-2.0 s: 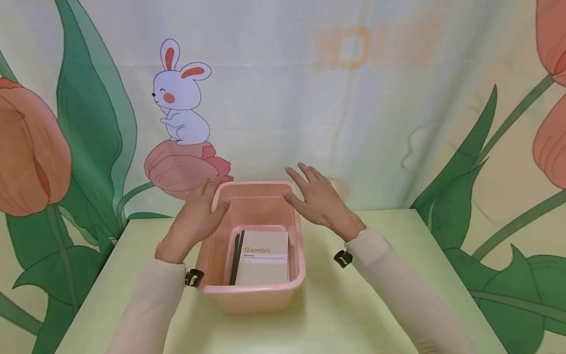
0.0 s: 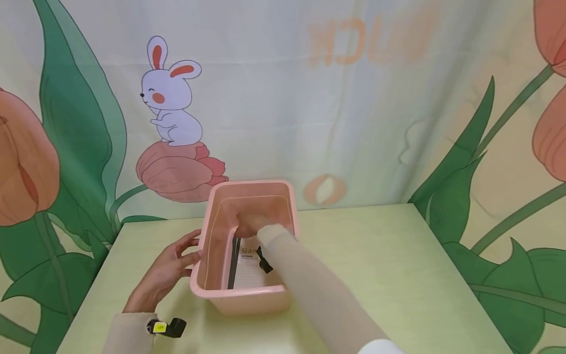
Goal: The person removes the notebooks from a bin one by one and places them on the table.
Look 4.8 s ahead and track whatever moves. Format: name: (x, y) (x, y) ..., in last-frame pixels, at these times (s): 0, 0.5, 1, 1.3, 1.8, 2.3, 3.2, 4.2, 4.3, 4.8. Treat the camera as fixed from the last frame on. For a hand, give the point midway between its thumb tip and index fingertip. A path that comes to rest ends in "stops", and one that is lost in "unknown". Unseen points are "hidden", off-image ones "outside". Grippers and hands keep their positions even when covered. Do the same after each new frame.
white Gambit notebook: (252, 265) (252, 265) (250, 262) (249, 261) (251, 254) (251, 228) (340, 196) (338, 240) (337, 240) (334, 244)

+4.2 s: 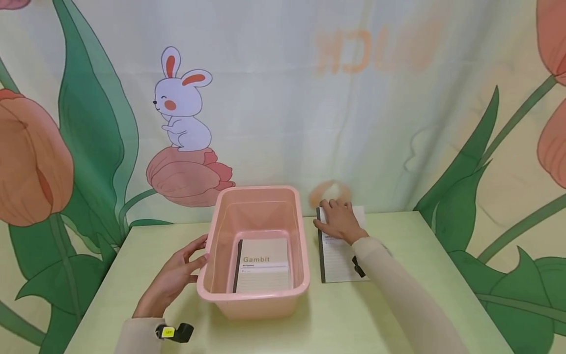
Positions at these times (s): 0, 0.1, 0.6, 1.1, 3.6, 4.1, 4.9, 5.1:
white Gambit notebook: (263, 266) (263, 266) (263, 266) (263, 266) (263, 266) (249, 272) (250, 266) (250, 266)
right hand: (308, 210) (307, 210) (304, 209) (309, 204) (236, 235) (245, 244) (227, 241) (226, 240)

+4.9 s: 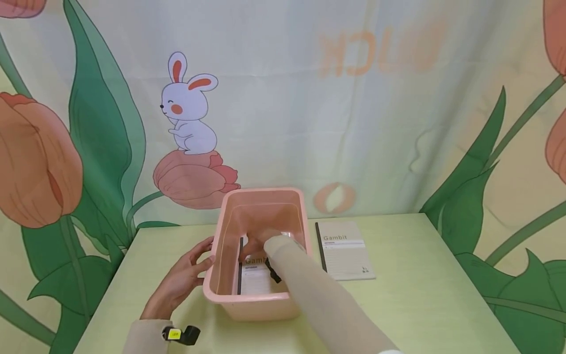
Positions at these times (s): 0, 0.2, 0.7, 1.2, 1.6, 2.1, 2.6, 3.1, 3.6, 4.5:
white Gambit notebook: (257, 266) (257, 266) (261, 257) (257, 235) (257, 216) (290, 198) (363, 213) (397, 239) (393, 242) (388, 248)
right hand: (233, 242) (232, 241) (233, 225) (229, 198) (231, 182) (277, 163) (338, 183) (360, 207) (357, 208) (351, 202)

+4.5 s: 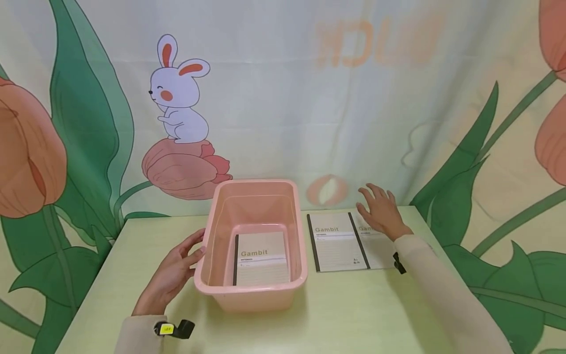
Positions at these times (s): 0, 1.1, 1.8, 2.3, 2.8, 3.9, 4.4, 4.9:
right hand: (344, 195) (319, 170) (263, 168) (242, 197) unknown

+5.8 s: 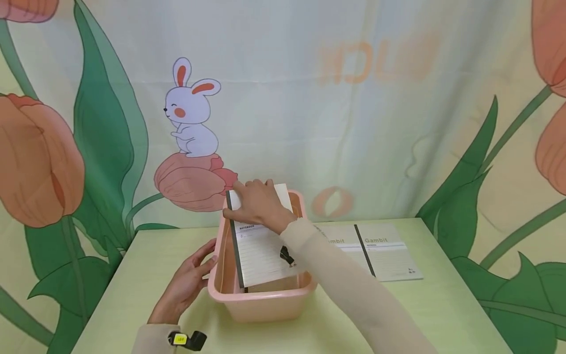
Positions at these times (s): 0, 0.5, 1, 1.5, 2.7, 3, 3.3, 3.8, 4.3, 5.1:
white Gambit notebook: (264, 236) (275, 205) (328, 214) (360, 282) (359, 304) (357, 314) stops
right hand: (230, 198) (247, 173) (309, 190) (330, 248) (316, 269) (315, 261) (315, 248) (308, 224) (291, 205) (250, 203)

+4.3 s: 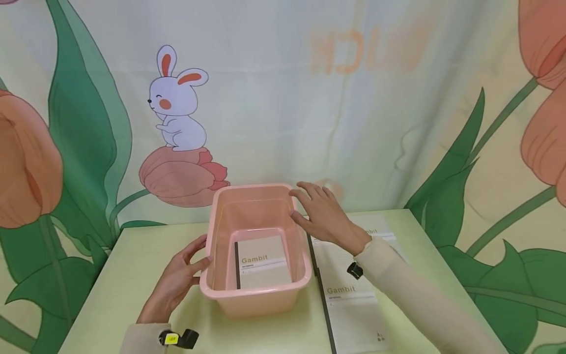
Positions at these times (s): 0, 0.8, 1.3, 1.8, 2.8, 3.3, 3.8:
right hand: (283, 199) (241, 199) (239, 222) (230, 236) (240, 242) (237, 241) (222, 236)

